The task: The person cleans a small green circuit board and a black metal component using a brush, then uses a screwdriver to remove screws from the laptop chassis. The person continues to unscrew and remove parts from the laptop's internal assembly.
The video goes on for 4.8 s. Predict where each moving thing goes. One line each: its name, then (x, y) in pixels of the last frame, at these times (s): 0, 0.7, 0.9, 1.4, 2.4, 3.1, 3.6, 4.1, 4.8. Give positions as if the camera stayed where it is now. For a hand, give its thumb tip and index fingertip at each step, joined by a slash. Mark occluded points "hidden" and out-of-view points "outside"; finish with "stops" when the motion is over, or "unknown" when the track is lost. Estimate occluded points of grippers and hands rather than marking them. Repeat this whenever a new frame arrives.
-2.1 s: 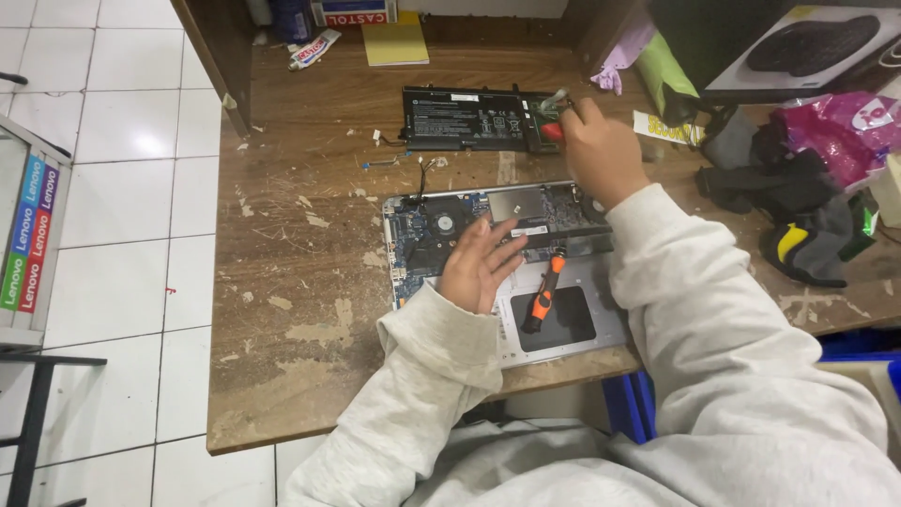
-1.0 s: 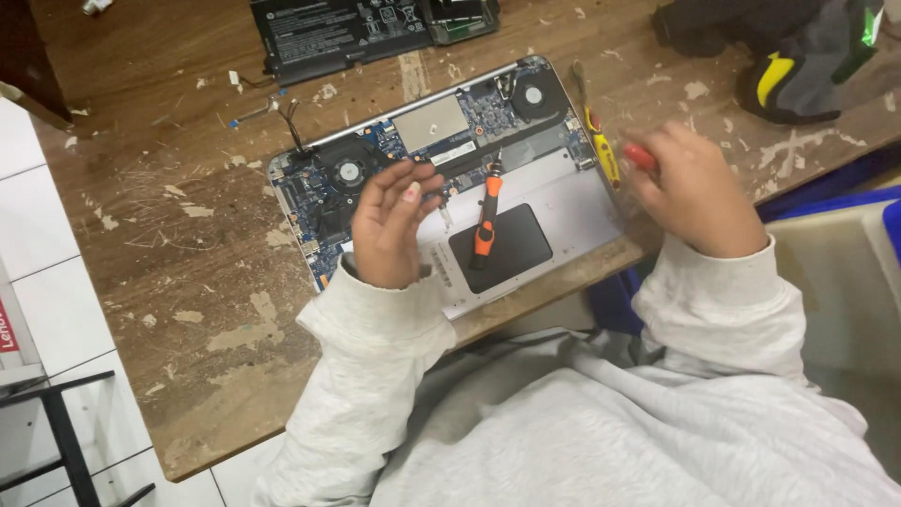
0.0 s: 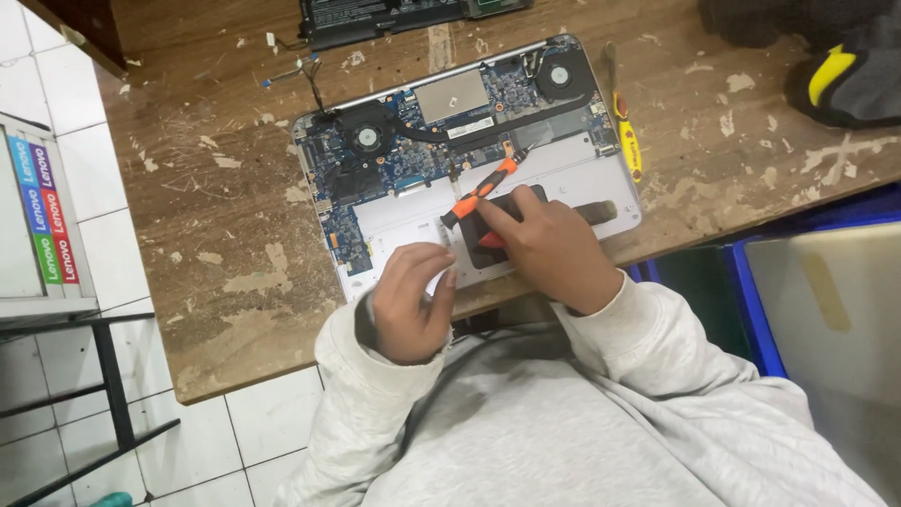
wooden brush with red-tipped handle: (546, 225) (530, 218) (530, 212) (500, 244) (445, 228) (444, 218) (504, 47) (526, 17) hidden
left hand: (454, 268)/(458, 256) (460, 298)/(467, 290) (460, 297)/(466, 291) (478, 297)/(475, 271) (407, 297)/(393, 270) (419, 287)/(404, 252) (416, 266)/(396, 229) (432, 259)/(431, 237) (359, 281)/(362, 262)
right hand: (498, 228)/(475, 205) (494, 213)/(480, 195) (499, 212)/(482, 196) (466, 274)/(448, 259) (527, 220)/(518, 190) (480, 195)/(462, 190) (560, 48)/(551, 48) (582, 45)/(561, 12) (506, 174)/(507, 170)

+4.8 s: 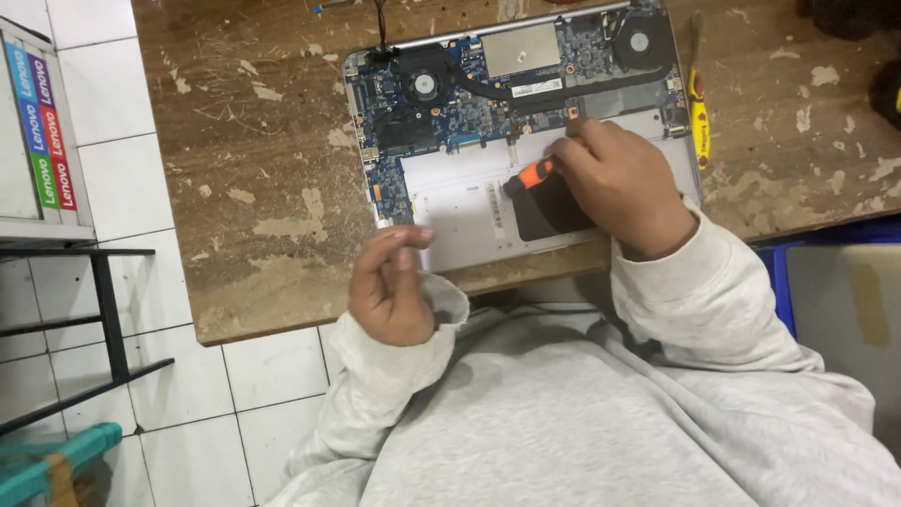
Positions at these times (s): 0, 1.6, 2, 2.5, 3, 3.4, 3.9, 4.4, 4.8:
orange and black screwdriver: (545, 165) outside outside outside outside outside outside outside outside
left hand: (402, 252)/(409, 232) (347, 163)/(567, 72) (624, 58)/(646, 42) (591, 71)/(627, 35) (603, 75)/(625, 51) (610, 58)/(633, 16) (646, 13)/outside (641, 15)/outside (629, 23)/outside
right hand: (560, 156)/(562, 151) outside outside outside outside outside outside outside outside

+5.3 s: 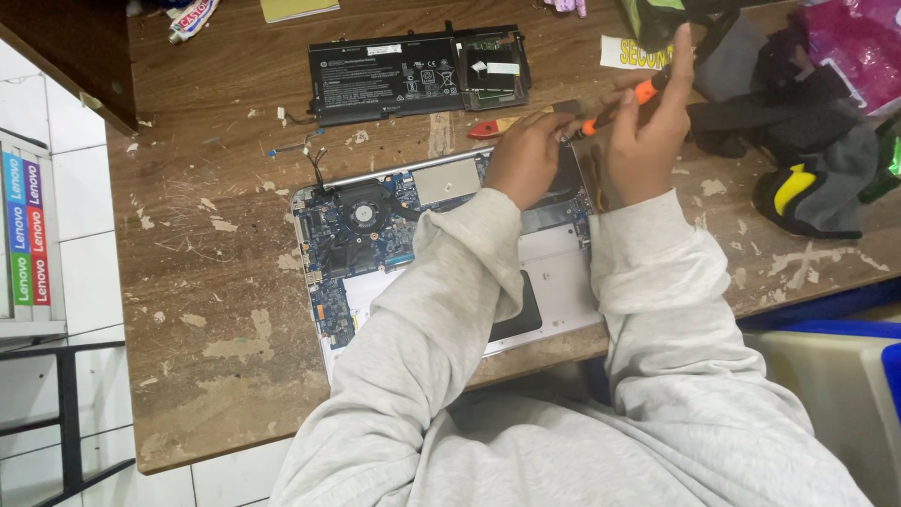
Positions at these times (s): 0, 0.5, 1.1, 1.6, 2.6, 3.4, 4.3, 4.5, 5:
orange and black screwdriver: (624, 104) (619, 107) (636, 113) (664, 114) (630, 107) (620, 104) (581, 93) (591, 86) (600, 95)
left hand: (553, 134)/(570, 118) (553, 136)/(572, 119) (562, 146)/(570, 129) (549, 121)/(549, 123) (468, 139)/(452, 133) (459, 138)/(456, 135) (456, 137)/(457, 133) (455, 134)/(456, 124) (480, 114)/(474, 103)
right hand: (632, 94)/(683, 28) (626, 83)/(680, 33) (679, 85)/(739, 43) (700, 80)/(766, 47) (630, 85)/(670, 61) (620, 88)/(654, 63) (567, 91)/(575, 43) (589, 76)/(597, 19) (602, 73)/(628, 26)

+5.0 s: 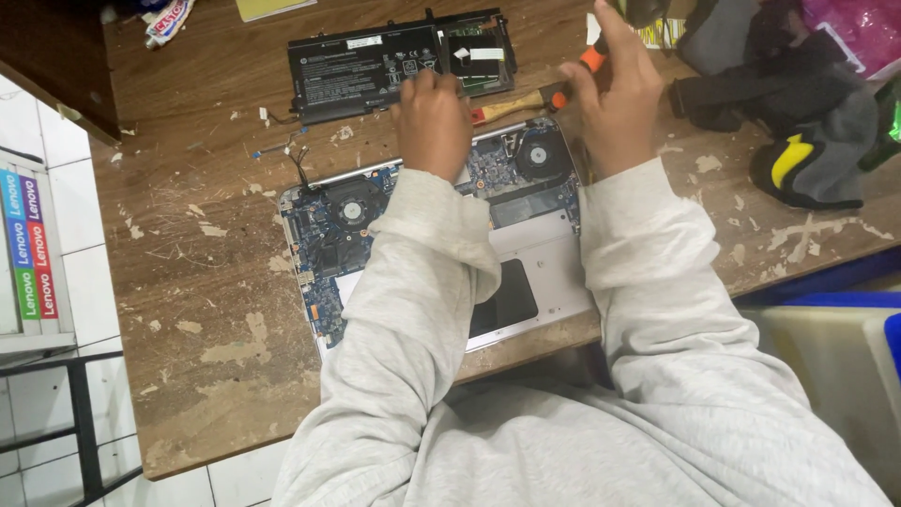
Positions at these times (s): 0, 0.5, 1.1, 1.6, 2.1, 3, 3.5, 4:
left hand: (463, 100)/(457, 90) (478, 100)/(473, 90) (485, 105)/(487, 94) (491, 109)/(492, 94) (499, 117)/(502, 99) stops
right hand: (583, 50)/outside (594, 56)/(609, 1) (603, 58)/outside (593, 61)/(621, 2) (592, 60)/(614, 7) (578, 64)/(601, 8) (582, 60)/(615, 5) (586, 58)/outside

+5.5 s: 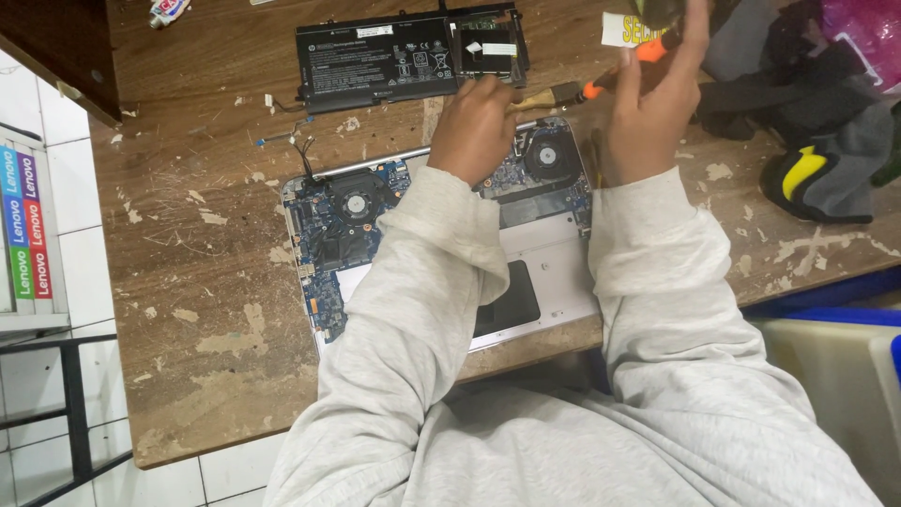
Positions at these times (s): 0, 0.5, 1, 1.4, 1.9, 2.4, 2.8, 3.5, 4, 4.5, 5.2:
orange and black screwdriver: (629, 65) (620, 71) (627, 69) (614, 69) (620, 70) (612, 81) (573, 116) (570, 121) (565, 137) (568, 123) (569, 121)
left hand: (517, 114)/(521, 97) (540, 125)/(534, 122) (455, 119)/(454, 109) (448, 118)/(455, 112) (539, 143)/(518, 132) (519, 132)/(519, 135) (522, 134)/(520, 127) (523, 135)/(518, 128) (520, 136)/(519, 128) (571, 155)/(563, 150) (572, 162)/(568, 145)
right hand: (632, 52)/outside (630, 47)/outside (635, 47)/outside (612, 57)/(664, 3) (620, 58)/(672, 8) (607, 68)/(643, 18) (560, 107)/(577, 60) (556, 113)/(567, 70) (543, 131)/(554, 105) (558, 114)/(553, 100) (573, 108)/(559, 74)

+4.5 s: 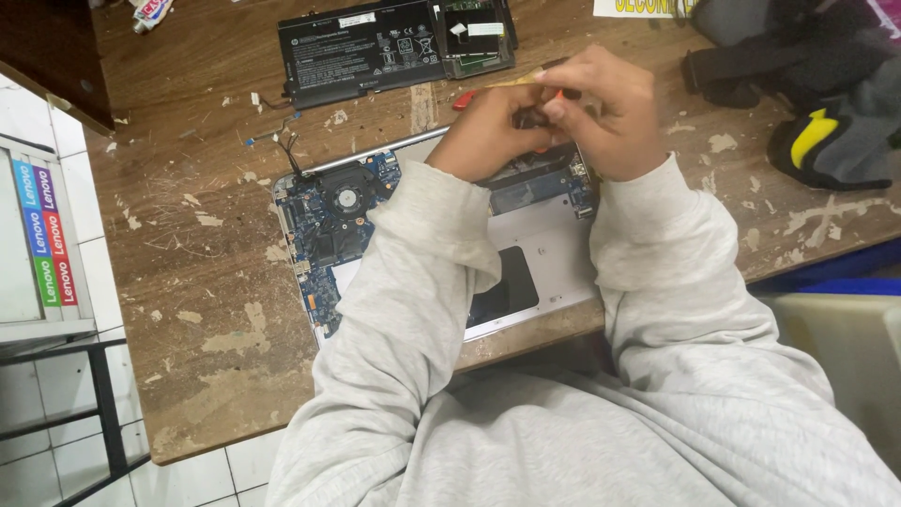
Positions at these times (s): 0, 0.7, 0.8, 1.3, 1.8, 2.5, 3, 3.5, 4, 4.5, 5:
orange and black screwdriver: (559, 103) (561, 101) (559, 107) (556, 114) (559, 96) (550, 100) (558, 105) (565, 102) (568, 89) (614, 70) (630, 63)
left hand: (567, 136)/(558, 131) (568, 143)/(563, 126) (563, 141)/(556, 141) (559, 142)/(560, 134) (560, 144)/(555, 112) (548, 142)/(540, 132) (555, 149)/(530, 128) (553, 145)/(541, 137) (555, 143)/(544, 133) (546, 151)/(540, 140) (490, 81)/(486, 91)
right hand: (549, 94)/(542, 79) (563, 86)/(547, 51) (565, 93)/(544, 56) (558, 98)/(530, 74) (570, 91)/(542, 51) (539, 86)/(537, 46) (563, 86)/(548, 35) (563, 95)/(566, 26) (567, 78)/(565, 29) (646, 36)/outside (668, 27)/outside

